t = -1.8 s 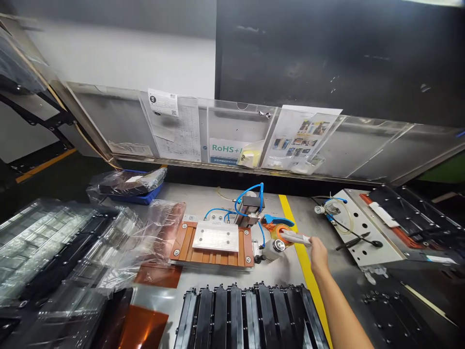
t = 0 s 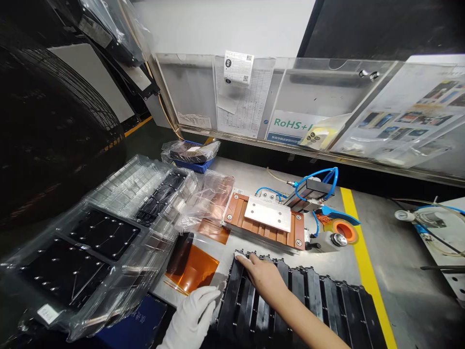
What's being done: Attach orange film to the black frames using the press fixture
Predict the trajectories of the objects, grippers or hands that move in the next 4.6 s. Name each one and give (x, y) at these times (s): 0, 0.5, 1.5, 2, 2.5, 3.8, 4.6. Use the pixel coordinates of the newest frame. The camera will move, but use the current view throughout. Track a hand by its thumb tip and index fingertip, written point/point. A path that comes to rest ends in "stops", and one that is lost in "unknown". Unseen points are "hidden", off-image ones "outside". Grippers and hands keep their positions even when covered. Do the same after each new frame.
small white wiping cloth: (238, 255) (244, 248) (367, 235) (347, 231) (341, 229) stops
right hand: (254, 266)/(239, 255) (254, 257)/(242, 246) (372, 231)/(373, 228) (351, 240)/(347, 236) (295, 273)/(289, 257) (302, 248)/(302, 237) (196, 298)/(192, 266)

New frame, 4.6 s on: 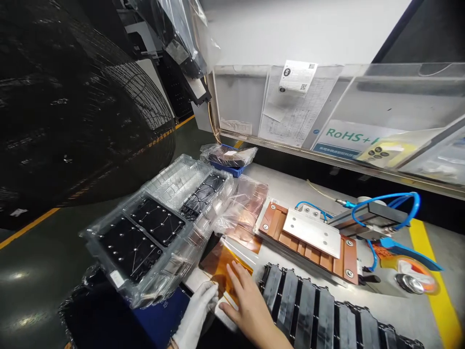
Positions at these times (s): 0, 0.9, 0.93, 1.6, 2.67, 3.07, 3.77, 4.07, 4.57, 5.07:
clear film backing sheet: (227, 267) (225, 274) (225, 274) (238, 285) (245, 286) (249, 289) (304, 276) stops
orange film strip: (236, 271) (230, 280) (230, 279) (237, 281) (289, 278) (309, 277) (308, 321) (309, 330) (320, 286) (313, 235)
orange film strip: (217, 262) (217, 296) (215, 295) hidden (249, 306) (244, 300) (224, 280) stops
left hand: (216, 285)/(214, 283) (206, 280)/(209, 274) (206, 282)/(210, 276) (241, 290)/(244, 294) (242, 298)/(242, 300) (227, 277)/(219, 289) (286, 298)/(290, 288) (288, 298)/(290, 306) (284, 256)/(279, 260) (289, 220)/(284, 224)
right hand: (229, 300)/(228, 267) (223, 309)/(216, 296) (222, 313)/(215, 299) (244, 289)/(240, 287) unknown

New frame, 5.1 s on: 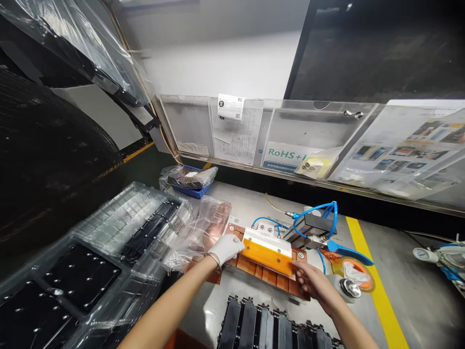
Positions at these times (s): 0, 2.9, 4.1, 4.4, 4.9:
orange film strip: (267, 257) (267, 253) (266, 277) hidden hidden
black plastic frame: (230, 325) (230, 325) (268, 280) (265, 318) (267, 339)
left hand: (246, 243)/(241, 250) (271, 275)/(270, 268) (238, 266)/(234, 258) (216, 283)/(220, 276) (226, 332)/(230, 312)
right hand: (290, 260)/(296, 269) (326, 327)/(315, 319) (299, 291)/(292, 286) outside/(306, 334) outside/(291, 338)

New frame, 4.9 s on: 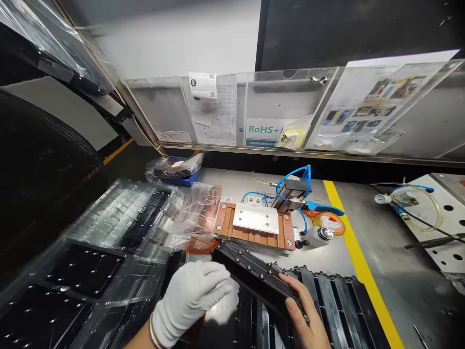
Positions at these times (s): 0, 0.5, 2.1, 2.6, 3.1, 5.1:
orange film strip: hidden hidden hidden (201, 290) (200, 301) hidden
black plastic frame: (258, 278) (244, 278) (239, 297) (208, 287) (206, 298) (106, 212)
left hand: (226, 282)/(228, 268) (249, 306)/(250, 305) (194, 302)/(197, 305) (187, 286)/(224, 264) (200, 284)/(211, 276) (117, 216)/(121, 205)
right hand: (287, 297)/(279, 278) (272, 295)/(265, 280) (272, 295)/(262, 288) unknown

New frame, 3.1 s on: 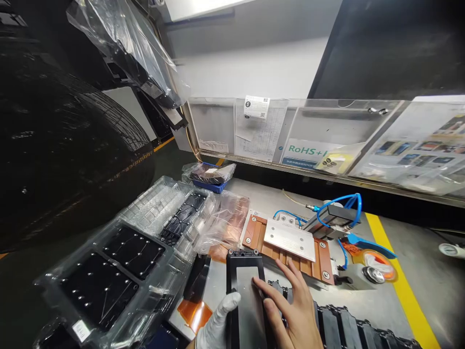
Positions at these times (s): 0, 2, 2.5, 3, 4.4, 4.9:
clear film backing sheet: (200, 299) hidden (232, 305) (231, 306) hidden hidden
orange film strip: (195, 313) hidden (241, 292) (231, 301) outside hidden
black plastic frame: (247, 305) (164, 204) (165, 208) stops
left hand: (239, 290)/(248, 285) (169, 208)/(172, 199) (228, 298)/(236, 304) (253, 323)/(255, 323) unknown

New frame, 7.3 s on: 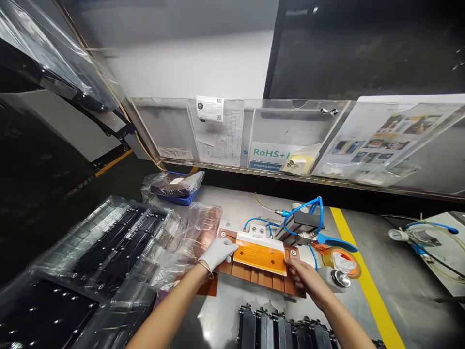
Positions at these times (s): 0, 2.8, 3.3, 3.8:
black plastic frame: (247, 330) (261, 283) (264, 260) (264, 260)
left hand: (238, 246)/(232, 252) (259, 293)/(254, 279) (262, 280)/(259, 269) (280, 314)/(263, 271)

